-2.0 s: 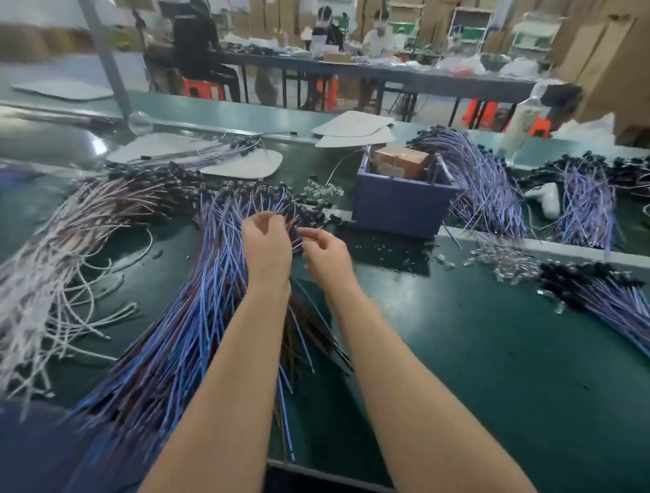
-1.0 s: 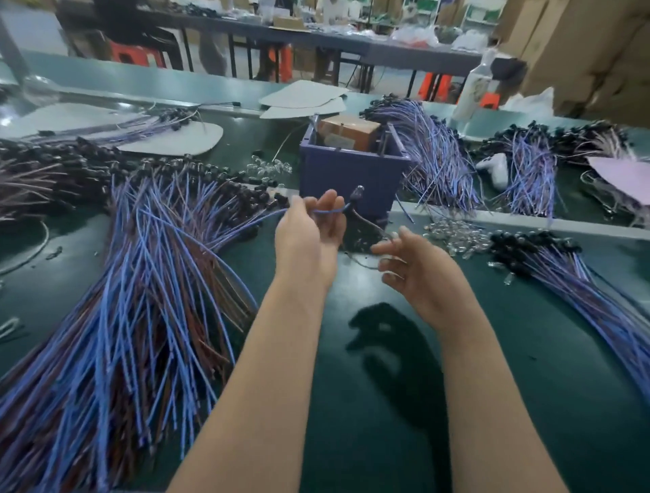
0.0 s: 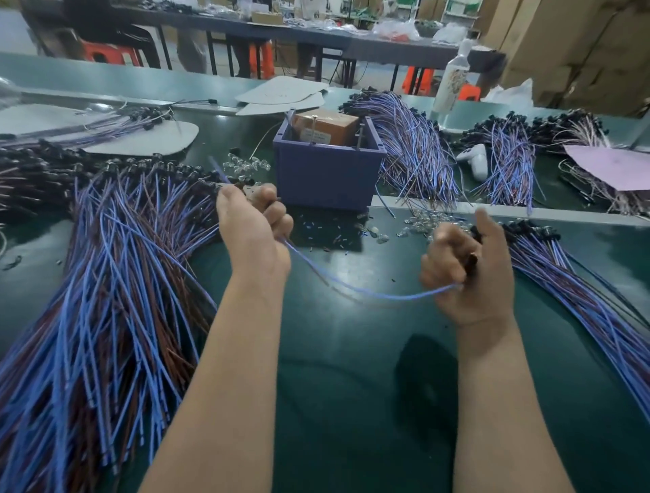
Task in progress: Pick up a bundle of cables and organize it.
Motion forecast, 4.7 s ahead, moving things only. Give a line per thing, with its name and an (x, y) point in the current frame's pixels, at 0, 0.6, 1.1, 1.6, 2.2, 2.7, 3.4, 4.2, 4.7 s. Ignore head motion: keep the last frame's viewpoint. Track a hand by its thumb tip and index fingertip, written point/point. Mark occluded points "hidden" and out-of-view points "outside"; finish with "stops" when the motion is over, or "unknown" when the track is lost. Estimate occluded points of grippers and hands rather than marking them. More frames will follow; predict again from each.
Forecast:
blue and brown cable with bulb: (340, 284) (312, 352) (304, 369) (305, 362) (308, 368) (379, 271) stops
left hand: (232, 184)/(249, 178) (347, 247)/(359, 258) (352, 239)/(360, 254) (342, 234)/(355, 247) (308, 210)/(321, 208) (327, 217)/(337, 219) (327, 220)/(316, 193) (329, 211)/(317, 186) (331, 212)/(319, 185)
right hand: (469, 206)/(432, 230) (369, 220)/(354, 221) (367, 218)/(353, 220) (390, 225)/(380, 243) (330, 258)/(321, 265) (422, 193)/(416, 190) (372, 221)/(371, 195) (375, 223)/(373, 199) (371, 225)/(367, 201)

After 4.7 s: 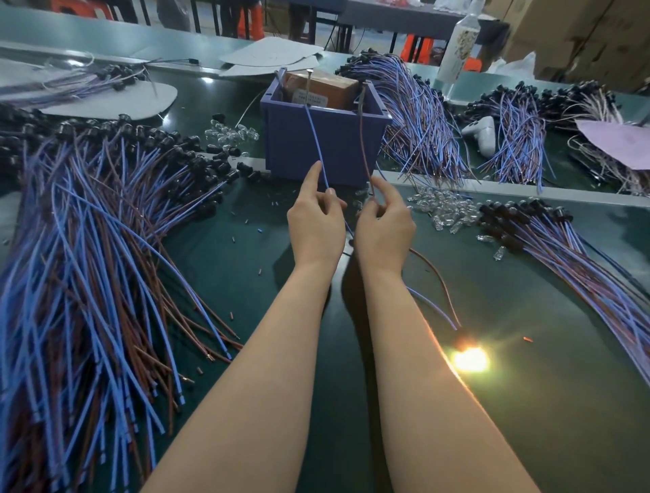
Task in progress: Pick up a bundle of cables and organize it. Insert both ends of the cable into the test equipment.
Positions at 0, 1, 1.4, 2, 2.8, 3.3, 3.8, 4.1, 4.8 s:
blue and brown cable with bulb: (381, 254) (376, 252) (551, 172) (619, 300) hidden hidden hidden hidden hidden
left hand: (329, 188)/(316, 158) (355, 173)/(366, 161) (501, 226)/(510, 230) (570, 280)/(571, 270) (521, 252)/(524, 252) (493, 244)/(507, 242) (176, 163)/(176, 154) (147, 166)/(148, 158) (267, 216)/(249, 226)
right hand: (374, 203)/(370, 176) (355, 199)/(341, 187) outside/(642, 125) (623, 323)/(612, 314) (568, 266)/(560, 259) (517, 251)/(519, 234) (188, 230)/(196, 243) (188, 219)/(185, 243) (370, 242)/(358, 261)

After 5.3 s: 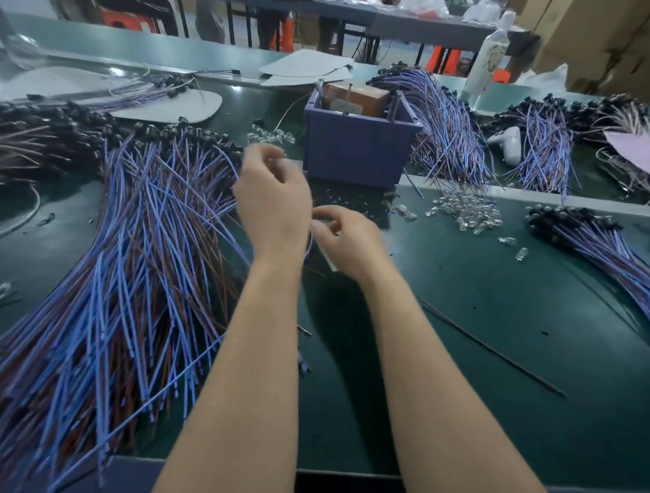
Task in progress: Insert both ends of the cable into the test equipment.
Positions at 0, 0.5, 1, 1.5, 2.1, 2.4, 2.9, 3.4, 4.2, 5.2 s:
blue and brown cable with bulb: (310, 249) (332, 257) (366, 267) (430, 170) (485, 203) (492, 215) (518, 233) (425, 212) (412, 246) (398, 252)
left hand: (279, 159)/(283, 149) (326, 204)/(325, 215) (363, 231)/(374, 230) (394, 184)/(405, 210) (389, 212)/(394, 225) (371, 219)/(375, 231) (334, 211)/(348, 204) (358, 180)/(371, 183) (350, 194)/(358, 194) (348, 184)/(346, 163)
right hand: (310, 221)/(311, 211) (346, 237)/(348, 230) (361, 217)/(356, 223) (488, 150)/(467, 159) (443, 193)/(440, 198) (439, 203)/(433, 207) (461, 205)/(456, 209) (385, 190)/(372, 205) (414, 199)/(404, 193) (397, 200)/(403, 175)

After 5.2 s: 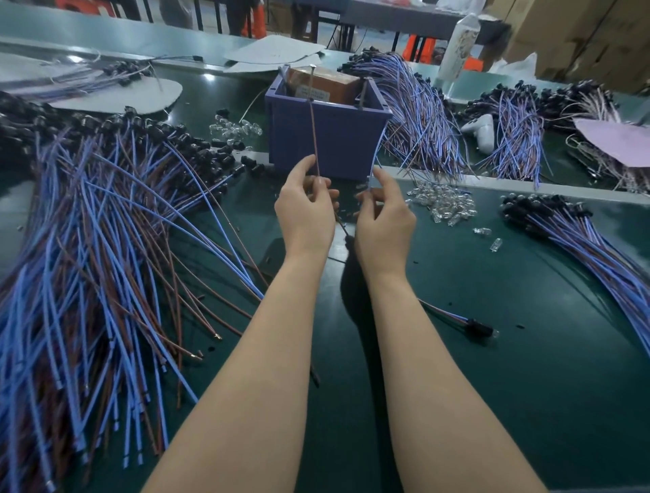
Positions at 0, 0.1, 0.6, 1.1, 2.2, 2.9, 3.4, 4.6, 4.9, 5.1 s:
blue and brown cable with bulb: (371, 249) (368, 248) (367, 257) (382, 248) (371, 223) (365, 248) (361, 260) (365, 255) stops
left hand: (315, 178)/(313, 156) (314, 177)/(312, 153) (324, 183)/(326, 171) (351, 181)/(352, 180) (352, 203)/(359, 202) (332, 189)/(325, 170) (346, 201)/(342, 191) (352, 204)/(346, 202) (349, 194)/(344, 205) (347, 192)/(342, 203)
right hand: (367, 194)/(373, 167) (367, 194)/(373, 167) (381, 197)/(386, 178) (364, 203)/(352, 194) (364, 215)/(355, 215) (395, 202)/(393, 196) (398, 183)/(385, 195) (378, 198)/(373, 182) stops

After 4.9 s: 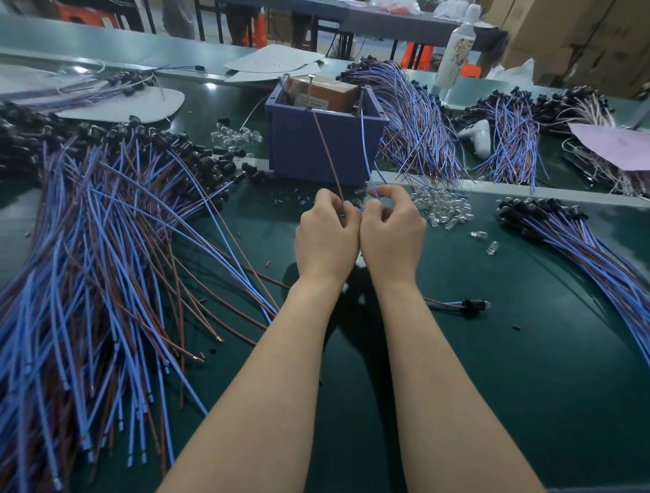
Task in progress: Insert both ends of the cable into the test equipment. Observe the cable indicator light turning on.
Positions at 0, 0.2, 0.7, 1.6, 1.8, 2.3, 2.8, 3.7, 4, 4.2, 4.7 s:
blue and brown cable with bulb: (364, 259) (364, 259) (363, 258) (363, 257) (364, 257) (363, 256) (363, 257) (546, 170) (643, 245) (644, 281) hidden
left hand: (348, 200)/(343, 210) (346, 197)/(341, 208) (343, 194)/(338, 205) (344, 195)/(341, 205) (344, 195)/(341, 204) (345, 195)/(342, 205) (345, 195)/(341, 205) (484, 193)/(489, 178) (588, 213)/(605, 210) (594, 245)/(591, 236) (564, 260)/(559, 263)
right hand: (376, 201)/(370, 191) (375, 202)/(369, 191) (374, 201)/(367, 191) (373, 198)/(367, 185) (374, 199)/(368, 186) (371, 198)/(365, 185) (371, 199)/(366, 187) (600, 146)/(577, 155) outside (638, 279)/(638, 274) (583, 271)/(576, 260)

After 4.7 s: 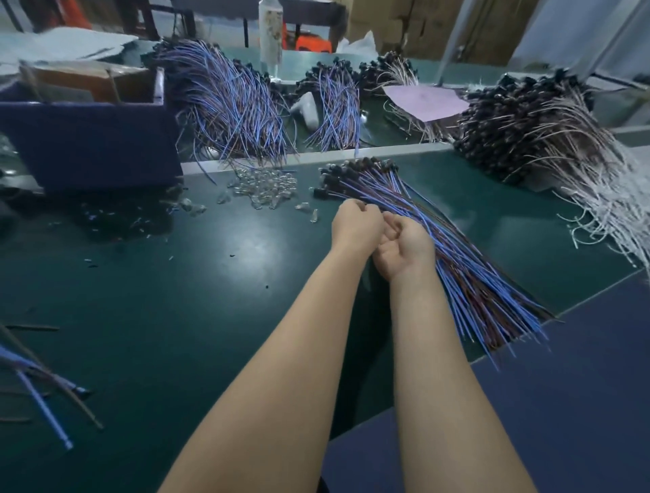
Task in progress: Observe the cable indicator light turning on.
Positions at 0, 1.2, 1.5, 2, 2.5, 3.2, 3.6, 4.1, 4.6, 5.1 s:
blue and brown cable with bulb: hidden outside (39, 283) outside outside outside outside (169, 288) (149, 236) (154, 234)
left hand: (368, 212)/(370, 215) outside outside outside outside/(14, 202) outside (12, 179)/(56, 190) (110, 191)/(149, 214) (141, 224)/(155, 219) (135, 216)/(157, 208)
right hand: (386, 217)/(378, 210) outside (19, 223)/(12, 230) (122, 231)/(101, 243) (152, 233)/(143, 241) (221, 213)/(208, 203) (132, 177)/(102, 197) (182, 165)/(189, 153) (147, 192)/(133, 200) (137, 191)/(130, 197)

